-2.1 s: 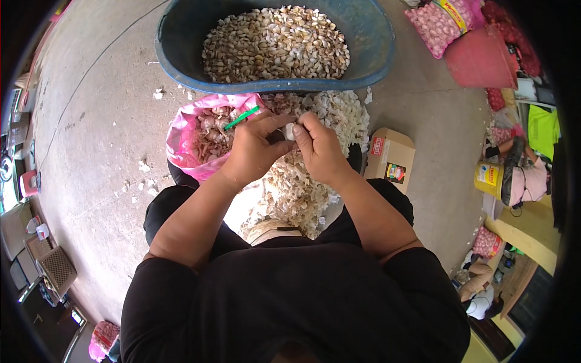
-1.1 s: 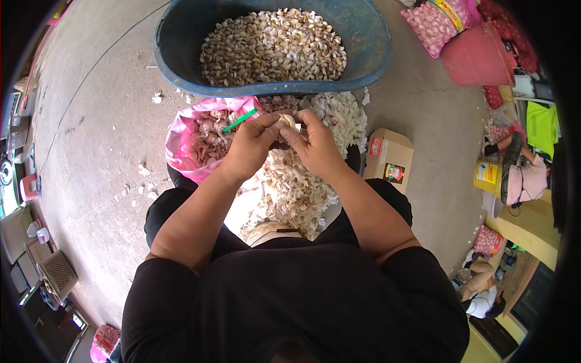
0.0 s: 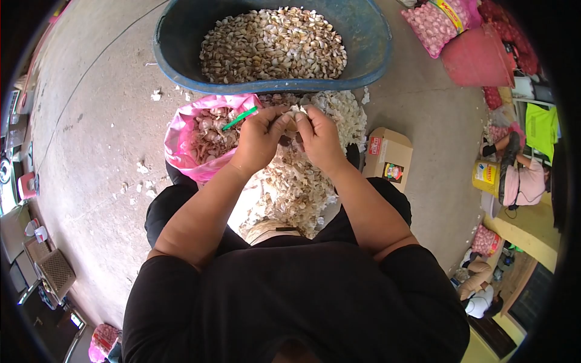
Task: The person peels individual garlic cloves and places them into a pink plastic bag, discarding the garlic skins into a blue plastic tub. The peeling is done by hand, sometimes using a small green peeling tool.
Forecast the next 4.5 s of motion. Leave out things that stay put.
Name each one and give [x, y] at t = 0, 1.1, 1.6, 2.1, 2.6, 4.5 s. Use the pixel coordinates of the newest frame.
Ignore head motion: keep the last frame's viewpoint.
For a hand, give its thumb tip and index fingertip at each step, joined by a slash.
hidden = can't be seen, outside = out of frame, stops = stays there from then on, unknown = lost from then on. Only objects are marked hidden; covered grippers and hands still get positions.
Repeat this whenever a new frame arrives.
small cluster of garlic cloves: [295, 113] [292, 121] [281, 134] [285, 118] [287, 119] hidden
left hand: [288, 118]/[288, 115] [293, 126]/[293, 122] [285, 134]/[277, 133] [281, 117]/[279, 114] [283, 114]/[285, 128] [256, 131]/[263, 123]
right hand: [296, 117]/[296, 125] [299, 114]/[295, 131] [295, 131]/[299, 146] [285, 119]/[290, 125] [289, 121]/[298, 131] [298, 177]/[298, 172]

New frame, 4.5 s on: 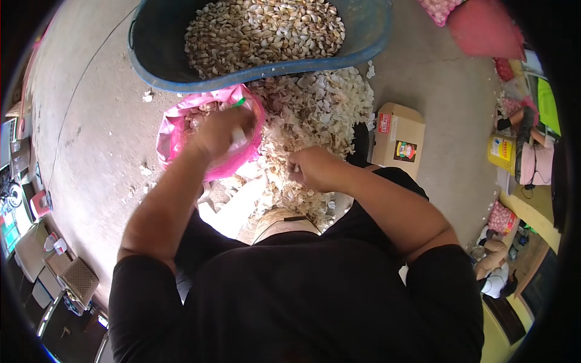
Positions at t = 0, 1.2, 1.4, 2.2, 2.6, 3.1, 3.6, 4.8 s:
green peeling knife: [240, 103] [240, 103] [240, 103] [240, 103] [240, 103] [240, 103] [240, 103] [227, 106]
left hand: [241, 129]/[249, 119] [282, 166]/[281, 154] [286, 161]/[285, 155] [287, 163]/[287, 144] [282, 162]/[285, 148] [285, 167]/[286, 150] [286, 184]/[283, 169] [219, 207]/[214, 191]
right hand: [295, 175]/[295, 169] [320, 117]/[318, 115] [297, 110]/[296, 108] [317, 82]/[315, 85] [310, 83]/[313, 85] [289, 116]/[286, 109] [306, 100]/[302, 103] [216, 116]/[219, 110]

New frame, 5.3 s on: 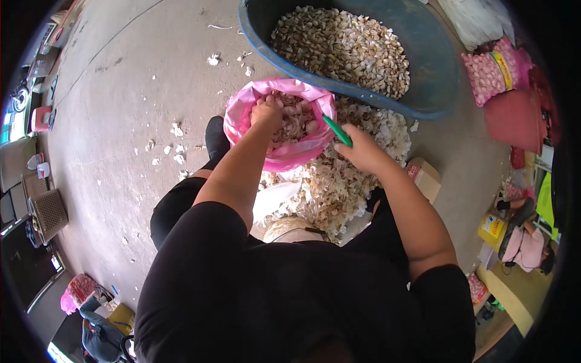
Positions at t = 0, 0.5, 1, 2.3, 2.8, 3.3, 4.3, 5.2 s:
green peeling knife: [338, 132] [334, 129] [337, 138] hidden [294, 118] stops
whole garlic bulb: hidden [302, 123] [318, 131] [314, 131] [351, 131] [371, 140] [376, 143] [368, 151]
left hand: [277, 108]/[269, 99] [305, 121]/[308, 110] [309, 111]/[314, 110] [314, 102]/[309, 110] [346, 99]/[363, 125] [368, 118]/[368, 129] [377, 123]/[378, 128] [363, 131]/[367, 140]
right hand: [335, 144]/[343, 138] [348, 149]/[352, 147] [355, 164]/[358, 158] [320, 131]/[327, 125] [396, 131]/[392, 146] [376, 134]/[371, 136] [390, 126]/[382, 135] [385, 140]/[387, 142]

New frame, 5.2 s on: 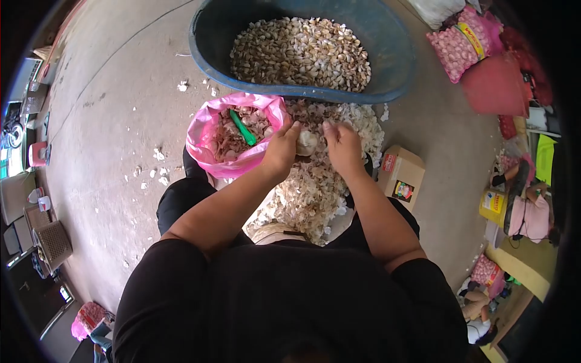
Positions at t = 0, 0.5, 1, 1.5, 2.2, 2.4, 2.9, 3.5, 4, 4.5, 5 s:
whole garlic bulb: [307, 142] [306, 151] [308, 143] [309, 144] [310, 128] [307, 132] [310, 130] [317, 134] [312, 122] [308, 127] [315, 121]
left hand: [297, 123]/[306, 131] [291, 128]/[302, 141] [306, 126]/[312, 130] [310, 132]/[314, 141] [301, 115]/[311, 125] [300, 115]/[306, 124] [305, 116]/[308, 129] [316, 115]/[318, 126] [312, 121]/[309, 119] [312, 114]/[318, 119] [318, 122]/[317, 117]
right hand: [321, 128]/[327, 130] [306, 145]/[311, 146] [325, 122]/[313, 132] [311, 135]/[310, 131] [318, 117]/[319, 122] [308, 124]/[315, 131] [314, 122]/[311, 131] [321, 113]/[317, 128] [318, 126]/[321, 115] [316, 124]/[323, 125] [316, 136]/[322, 131]

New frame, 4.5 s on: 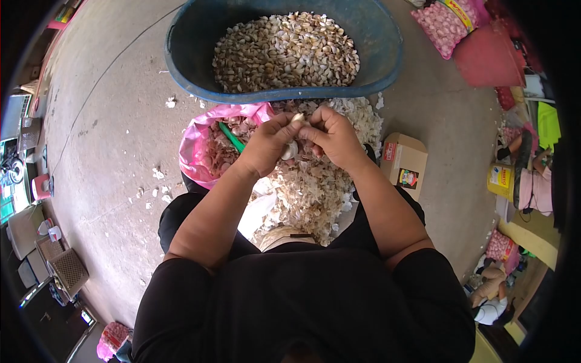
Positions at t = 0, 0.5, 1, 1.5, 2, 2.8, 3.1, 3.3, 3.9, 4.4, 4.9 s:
whole garlic bulb: [294, 136] [301, 129] [297, 133] [289, 143] [285, 132] [289, 146] [286, 154] [288, 132] [289, 127] [289, 124] [299, 128]
left hand: [296, 122]/[303, 125] [303, 130]/[302, 125] [300, 127]/[305, 131] [290, 127]/[297, 134] [289, 121]/[295, 128] [284, 115]/[296, 133] [275, 118]/[297, 139] [278, 118]/[290, 119] [277, 119]/[281, 122] [273, 114]/[281, 115] [283, 121]/[287, 124]
right hand: [302, 131]/[310, 131] [303, 145]/[310, 137] [302, 143]/[310, 143] [300, 136]/[303, 145] [304, 123]/[299, 119] [289, 141]/[286, 126] [315, 103]/[308, 103] [333, 74]/[325, 69] [280, 132]/[285, 123] [293, 130]/[288, 118] [284, 135]/[292, 132]

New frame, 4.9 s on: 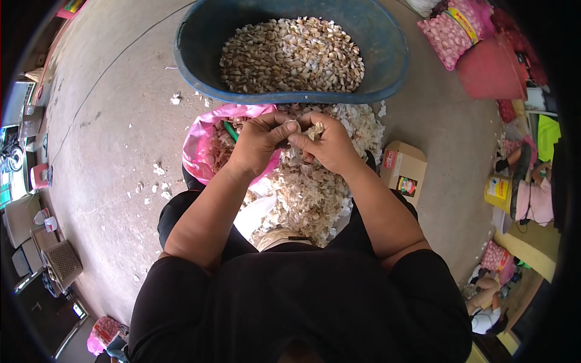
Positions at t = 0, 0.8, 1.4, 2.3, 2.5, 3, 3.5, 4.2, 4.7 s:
whole garlic bulb: [307, 131] [314, 136] [325, 134] [353, 128] [354, 128] [336, 171] [322, 292] [298, 325] [304, 294]
left hand: [291, 123]/[295, 126] [304, 135]/[300, 134] [292, 123]/[296, 126] [307, 152]/[307, 157] [298, 130]/[296, 131] [327, 186]/[321, 164] [320, 301]/[319, 282] [285, 322]/[296, 321] [294, 296]/[304, 293]
right hand: [292, 136]/[299, 134] [300, 149]/[307, 139] [315, 138]/[318, 133] [340, 121]/[343, 121] [343, 117]/[344, 120] [342, 183]/[338, 168] [321, 303]/[328, 296] [311, 329]/[305, 320] [317, 295]/[306, 287]

